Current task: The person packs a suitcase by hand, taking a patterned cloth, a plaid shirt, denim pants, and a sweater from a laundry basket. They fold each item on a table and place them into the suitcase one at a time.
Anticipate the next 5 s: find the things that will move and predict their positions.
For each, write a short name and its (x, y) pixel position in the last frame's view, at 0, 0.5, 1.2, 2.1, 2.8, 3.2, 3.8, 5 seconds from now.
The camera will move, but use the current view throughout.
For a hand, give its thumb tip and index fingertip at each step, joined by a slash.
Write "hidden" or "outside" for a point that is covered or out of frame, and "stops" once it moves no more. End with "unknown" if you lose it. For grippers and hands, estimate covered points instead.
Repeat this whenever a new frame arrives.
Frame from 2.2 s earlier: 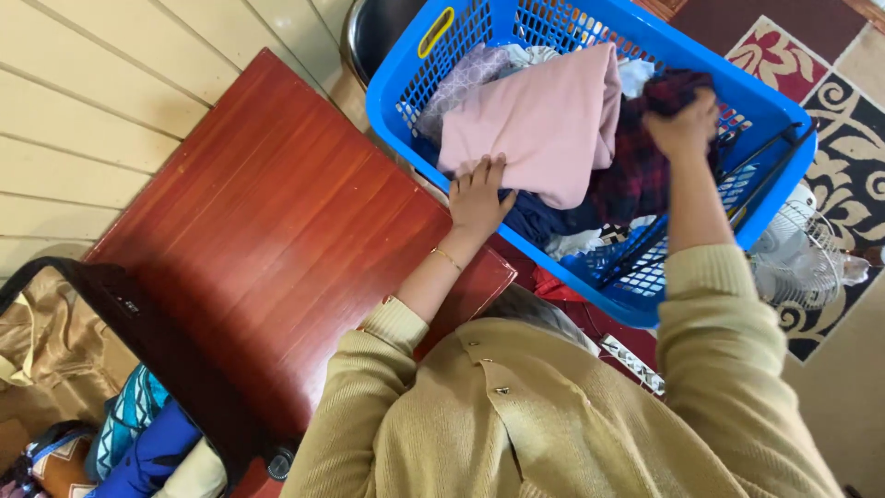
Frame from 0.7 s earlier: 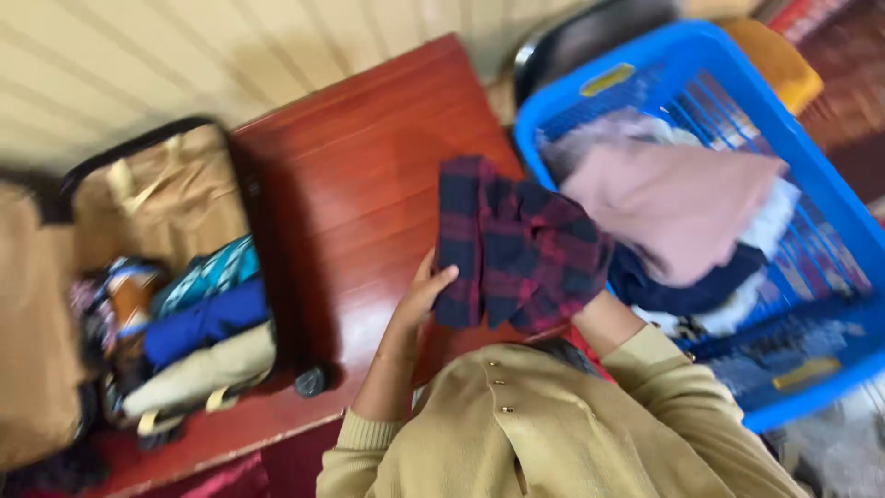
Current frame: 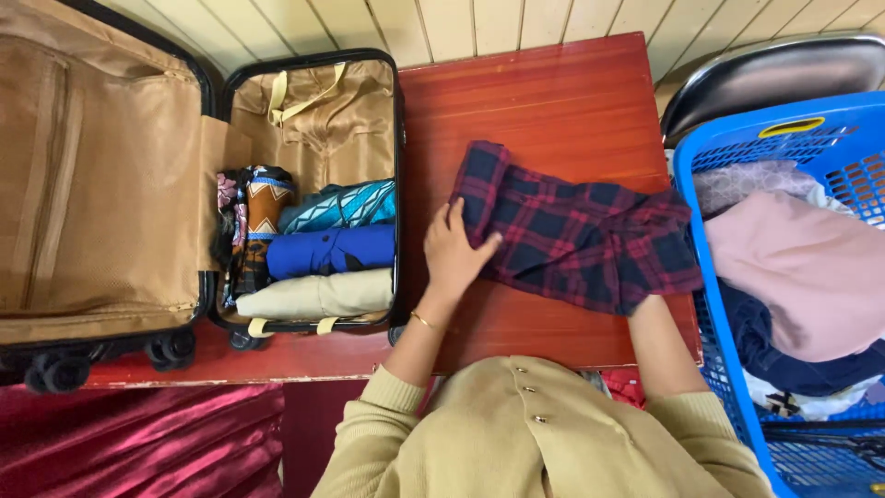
red and navy plaid shirt: (574, 235) (563, 232) (532, 196) (554, 194) (542, 225) (567, 223) (563, 242) (641, 240)
left hand: (494, 239)/(456, 202) (467, 228)/(460, 199) (478, 256)/(473, 234) (543, 263)/(523, 228) (484, 190)/(466, 175) (494, 206)/(480, 203) (476, 187)/(453, 167) (469, 199)/(460, 198)
right hand: (628, 213)/(612, 190) (666, 262)/(675, 239) (582, 110)/(599, 50) (564, 158)/(577, 118) (556, 225)/(557, 199) (599, 229)/(599, 202) (669, 287)/(664, 284) outside

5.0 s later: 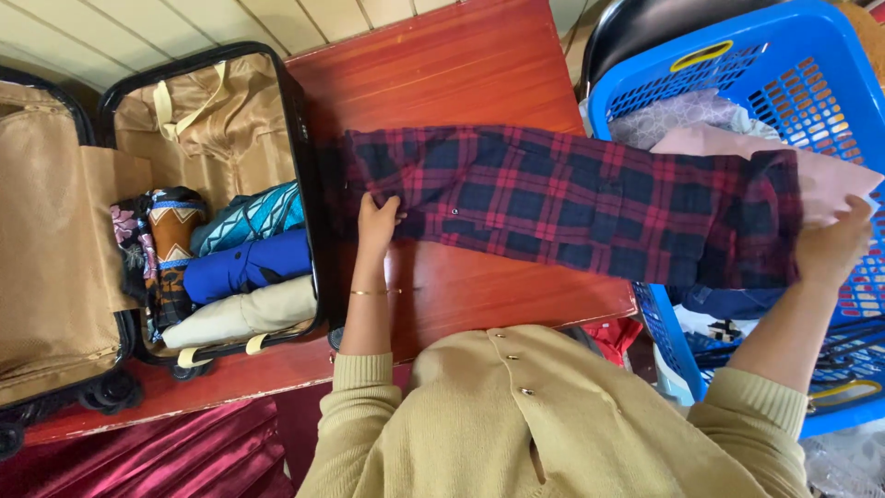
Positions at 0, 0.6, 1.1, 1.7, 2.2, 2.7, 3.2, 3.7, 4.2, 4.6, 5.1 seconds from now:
red and navy plaid shirt: (570, 201) (584, 208) (582, 207) (582, 187) (529, 170) (494, 157) (494, 148) (498, 143) (488, 138) (480, 118) (477, 126)
left hand: (395, 192)/(389, 192) (400, 191)/(396, 189) (399, 200)/(371, 189) (447, 135)/(422, 109) (456, 134)/(433, 96) (583, 206)/(587, 206) (552, 209)/(551, 181) (568, 182)/(570, 169) (558, 172)/(543, 141) (520, 193)/(511, 146) (538, 235)/(523, 189)
right hand: (812, 219)/(839, 192) (793, 225)/(828, 217) (785, 224)/(848, 220) (783, 238)/(813, 252) (682, 206)/(722, 180) (626, 208)/(647, 183) (601, 211)/(640, 176) (595, 219)/(638, 183) (570, 226)/(622, 192) (594, 229)/(584, 196) (591, 231)/(580, 189)

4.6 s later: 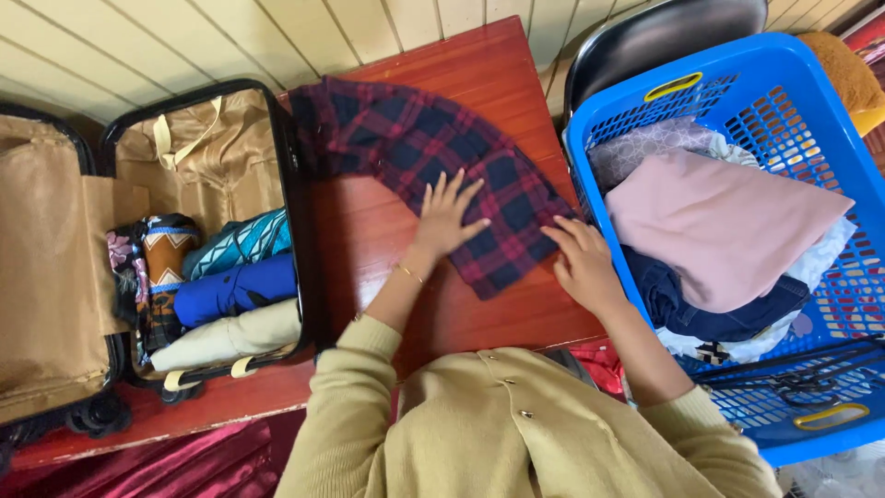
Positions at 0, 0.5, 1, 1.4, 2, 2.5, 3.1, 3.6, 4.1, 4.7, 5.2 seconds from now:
red and navy plaid shirt: (445, 155) (443, 162) (439, 175) (435, 173) (422, 182) (416, 186) (414, 191) (416, 191) (428, 192) stops
left hand: (489, 225)/(478, 180) (507, 265)/(490, 221) (487, 286)/(486, 270) (485, 296)/(476, 284) (433, 274)/(428, 273) (438, 293)/(424, 276) (433, 291)/(431, 285) (437, 272)/(436, 280) (426, 181)/(404, 169) (434, 171)/(399, 146) (435, 174)/(402, 148)
right hand: (559, 259)/(547, 228) (559, 260)/(546, 219) (563, 258)/(529, 230) (552, 251)/(540, 239) (513, 289)/(481, 261) (492, 288)/(473, 271) (491, 272)/(479, 260) (487, 290)/(454, 262) (483, 293)/(443, 278) (476, 294)/(444, 272) (484, 278)/(451, 265)

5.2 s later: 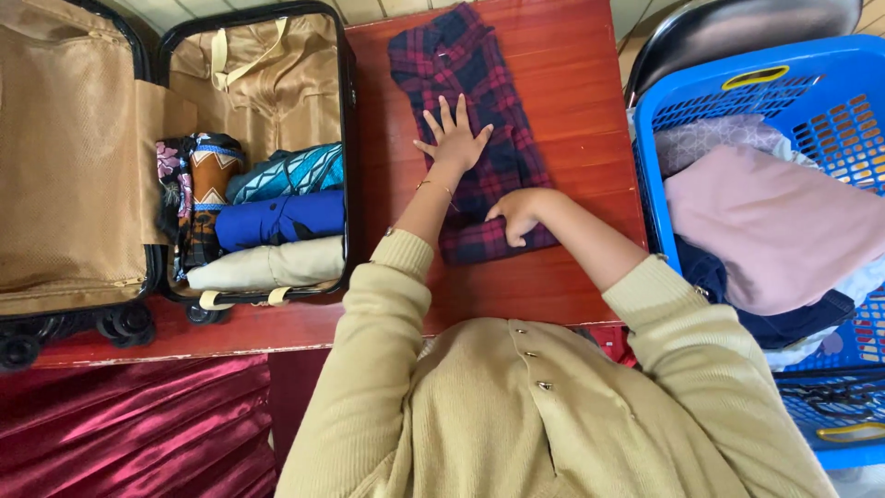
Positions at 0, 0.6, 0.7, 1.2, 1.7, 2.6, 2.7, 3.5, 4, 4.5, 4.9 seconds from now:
red and navy plaid shirt: (484, 149) (469, 143) (469, 144) (471, 146) (470, 161) (469, 168) (468, 170) (467, 164) (472, 176) (476, 173) (477, 186)
left hand: (490, 130)/(460, 97) (481, 222)/(470, 222) (478, 222)/(469, 223) (474, 216)/(461, 217) (491, 262)/(470, 229) (484, 229)/(463, 212) (488, 238)/(468, 216) (493, 220)/(468, 204) (478, 211)/(463, 203) (474, 191)/(457, 199) (467, 185)/(454, 206)
right hand: (525, 244)/(490, 227) (517, 240)/(485, 210) (515, 241)/(490, 206) (506, 236)/(492, 213) (514, 259)/(496, 226) (519, 263)/(498, 213) (519, 264)/(499, 216) (505, 250)/(490, 197) (499, 250)/(490, 203) (490, 231)/(482, 186) (496, 252)/(485, 195)

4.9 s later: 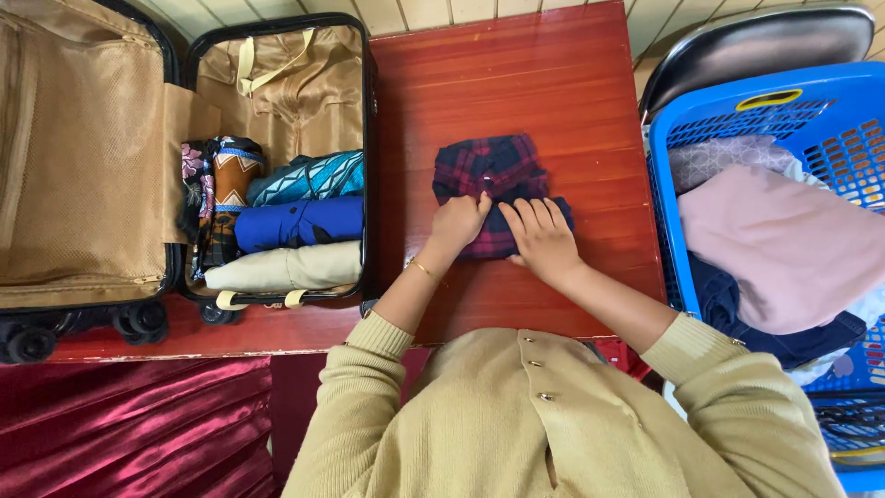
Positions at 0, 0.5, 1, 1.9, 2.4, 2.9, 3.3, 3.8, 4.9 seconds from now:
red and navy plaid shirt: (498, 196) (492, 205) (503, 195) (496, 210) (449, 211) (224, 118) (190, 104) (243, 131) (269, 140)
left hand: (488, 195)/(473, 215) (479, 199)/(468, 205) (488, 171)/(472, 182) (485, 164)/(472, 172) (447, 241)/(421, 193) (231, 151)/(186, 99) (193, 137)/(134, 81) (218, 151)/(200, 123) (245, 117)/(253, 130)
right hand: (513, 261)/(506, 204) (517, 260)/(500, 211) (511, 209)/(502, 165) (495, 214)/(506, 188) (462, 239)/(438, 182) (258, 150)/(223, 76) (239, 132)/(199, 65) (269, 152)/(249, 98) (258, 125)/(265, 107)

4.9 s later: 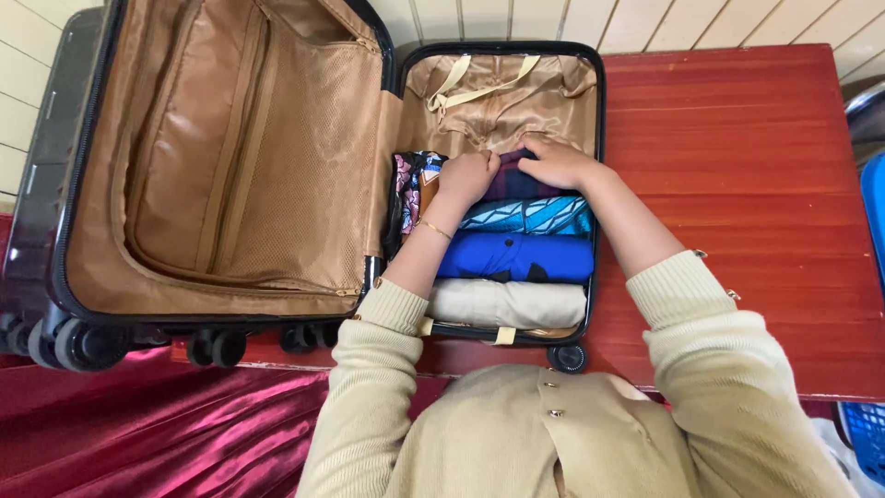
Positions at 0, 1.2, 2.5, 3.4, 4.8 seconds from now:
red and navy plaid shirt: (517, 177) (574, 158) (617, 155) stops
left hand: (496, 152)/(489, 164) (569, 154)/(558, 142) (848, 270)/(848, 235) (850, 265)/(851, 231) (779, 155)/(800, 135)
right hand: (521, 163)/(518, 144) (728, 255)/(724, 244) outside outside outside

